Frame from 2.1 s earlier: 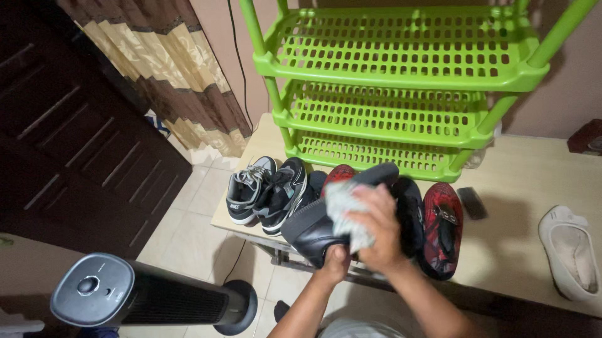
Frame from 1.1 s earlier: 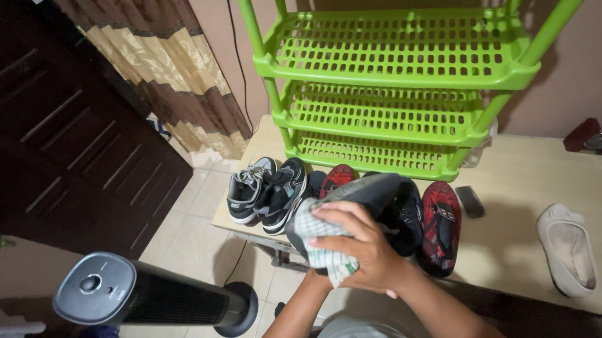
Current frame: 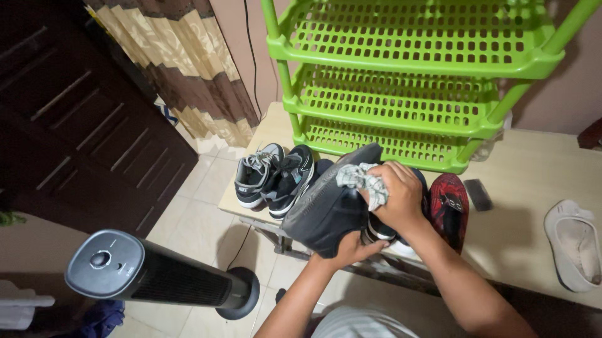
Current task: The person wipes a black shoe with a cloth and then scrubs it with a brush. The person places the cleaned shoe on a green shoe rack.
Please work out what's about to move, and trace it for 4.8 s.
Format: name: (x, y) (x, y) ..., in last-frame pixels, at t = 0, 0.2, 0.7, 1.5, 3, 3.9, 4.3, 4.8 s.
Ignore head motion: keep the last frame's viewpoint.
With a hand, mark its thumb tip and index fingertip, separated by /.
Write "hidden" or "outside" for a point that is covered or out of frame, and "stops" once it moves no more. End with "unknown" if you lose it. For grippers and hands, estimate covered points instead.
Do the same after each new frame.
black leather sneaker: (331, 203) (338, 189) (332, 203) (329, 203) (373, 203) (381, 165) (354, 162) (321, 176)
white checked cloth: (363, 182) (332, 225) (364, 173) (362, 184) (399, 161) (361, 192) (398, 129) (341, 165)
left hand: (386, 247)/(370, 201) (366, 226)/(365, 214) (386, 243)/(373, 203) (380, 238)/(370, 202) (371, 214)/(387, 198) (356, 214)/(370, 178) (347, 170)/(360, 172) (336, 200)/(343, 180)
right hand: (359, 188)/(370, 174) (330, 246)/(337, 225) (362, 182)/(374, 168) (364, 201)/(359, 181) (430, 182)/(404, 171) (382, 213)/(378, 169) (413, 151)/(407, 112) (351, 186)/(335, 156)

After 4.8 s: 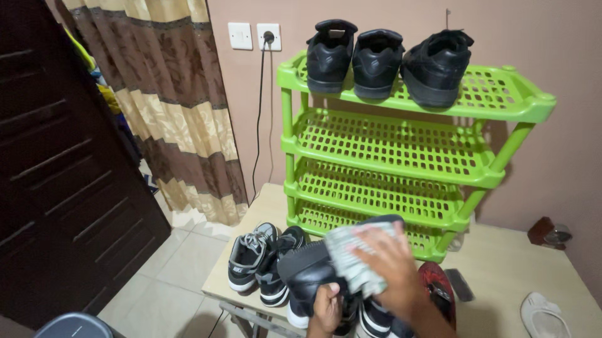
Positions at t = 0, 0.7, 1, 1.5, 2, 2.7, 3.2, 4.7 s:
black leather sneaker: (325, 265) (326, 277) (331, 274) (338, 268) (330, 271) (360, 255) (332, 270) (358, 264)
white checked cloth: (357, 255) (370, 254) (365, 259) (411, 229) (351, 277) (333, 292) (364, 275) (387, 253)
left hand: (339, 291)/(345, 270) (335, 302)/(343, 285) (339, 298)/(346, 286) (334, 298)/(338, 277) (350, 300)/(352, 281) (357, 293)/(361, 275) (351, 289)/(363, 275) (344, 277)/(367, 258)
right hand: (364, 277)/(354, 247) (372, 264)/(371, 239) (367, 274)/(364, 249) (414, 244)/(413, 216) (361, 292)/(349, 264) (337, 305)/(327, 289) (374, 297)/(372, 266) (399, 263)/(396, 241)

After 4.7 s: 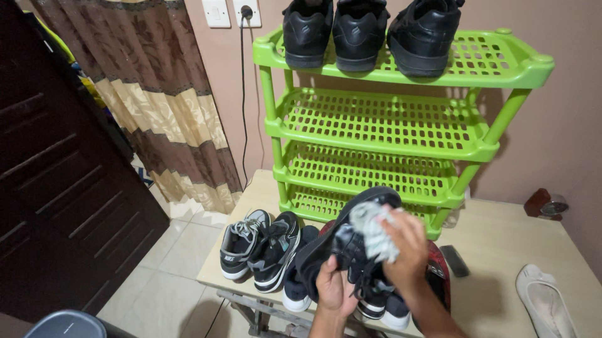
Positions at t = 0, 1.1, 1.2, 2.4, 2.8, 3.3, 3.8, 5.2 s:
black leather sneaker: (346, 242) (353, 233) (357, 233) (346, 229) (352, 231) (350, 234) (356, 231) (350, 252)
white checked cloth: (374, 230) (377, 265) (384, 251) (366, 278) (379, 254) (381, 249) (354, 251) (383, 225)
left hand: (331, 256)/(355, 236) (296, 256)/(335, 232) (301, 255)/(338, 229) (289, 260)/(327, 234) (292, 260)/(336, 230) (296, 257)/(339, 229) (308, 264)/(347, 239) (312, 261)/(360, 237)
right hand: (387, 239)/(382, 217) (368, 282)/(381, 252) (378, 265)/(392, 235) (361, 288)/(363, 263) (385, 261)/(380, 231) (374, 258)/(382, 235) (359, 269)/(347, 236) (385, 230)/(384, 209)

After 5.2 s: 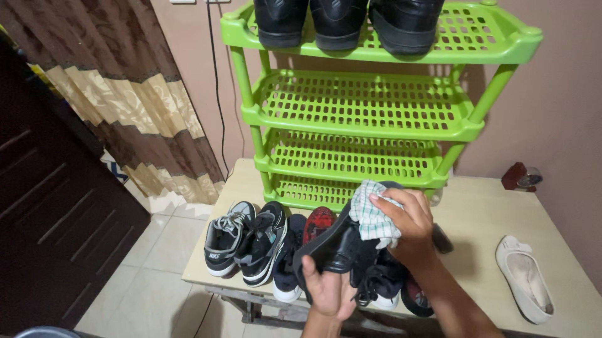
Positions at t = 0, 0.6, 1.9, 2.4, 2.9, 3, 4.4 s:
black leather sneaker: (340, 242) (340, 237) (347, 226) (353, 230) (337, 222) (336, 222) (372, 229)
white checked cloth: (373, 213) (383, 207) (375, 240) (394, 218) (355, 324) (370, 313) (429, 268)
left hand: (302, 255)/(350, 225) (298, 252)/(346, 228) (284, 250)/(331, 223) (291, 250)/(340, 228) (276, 242)/(313, 219) (277, 242)/(313, 218) (389, 259)/(368, 231)
right hand: (376, 218)/(374, 197) (387, 218)/(388, 193) (382, 258)/(381, 232) (389, 225)/(401, 212) (356, 328)/(360, 305) (369, 312)/(369, 295) (415, 276)/(431, 250)

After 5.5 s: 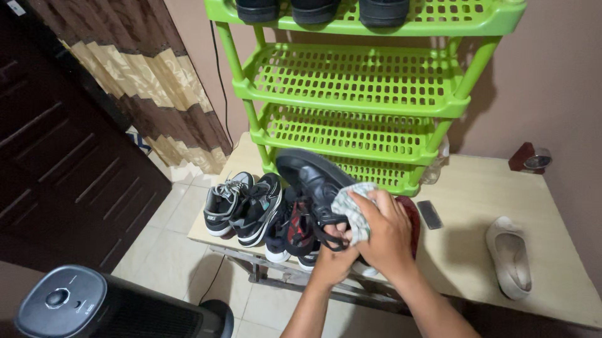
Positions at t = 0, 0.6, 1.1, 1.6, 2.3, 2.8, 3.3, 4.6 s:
black leather sneaker: (322, 190) (314, 190) (311, 193) (330, 196) (342, 201) (342, 203) (339, 201) (318, 182)
white checked cloth: (354, 208) (351, 218) (372, 240) (356, 254) (374, 250) (365, 248) (356, 248) (381, 251)
left hand: (358, 243)/(347, 223) (349, 243)/(340, 216) (327, 231)/(301, 190) (334, 218)/(316, 204) (346, 228)/(324, 194) (340, 227)/(330, 204) (329, 221)/(326, 199) (288, 224)/(308, 188)
right hand: (360, 233)/(353, 194) (351, 234)/(350, 201) (372, 252)/(372, 224) (350, 263)/(355, 236) (368, 248)/(379, 230) (361, 250)/(373, 230) (353, 254)/(358, 236) (385, 248)/(387, 233)

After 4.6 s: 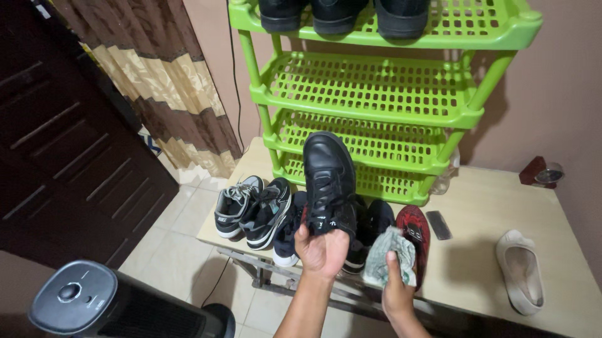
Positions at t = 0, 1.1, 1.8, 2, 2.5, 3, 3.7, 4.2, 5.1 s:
black leather sneaker: (329, 186) (342, 211) (311, 202) (309, 206) (295, 218) (304, 223) (307, 228) (304, 223) (324, 214)
white checked cloth: (388, 257) (363, 203) (353, 214) (360, 195) (315, 200) (316, 203) (326, 204) (335, 209) (347, 233)
left hand: (300, 226)/(319, 191) (331, 262)/(360, 236) (268, 248)/(302, 215) (268, 248)/(307, 218) (262, 255)/(303, 222) (279, 259)/(322, 236) (279, 263)/(323, 233) (262, 255)/(309, 233) (273, 244)/(324, 228)
right hand: (392, 254)/(394, 239) (361, 200)/(368, 177) (354, 214)/(348, 192) (357, 198)/(366, 173) (321, 212)/(306, 193) (323, 208)/(309, 191) (331, 212)/(327, 188) (341, 223)/(332, 198) (341, 245)/(344, 220)

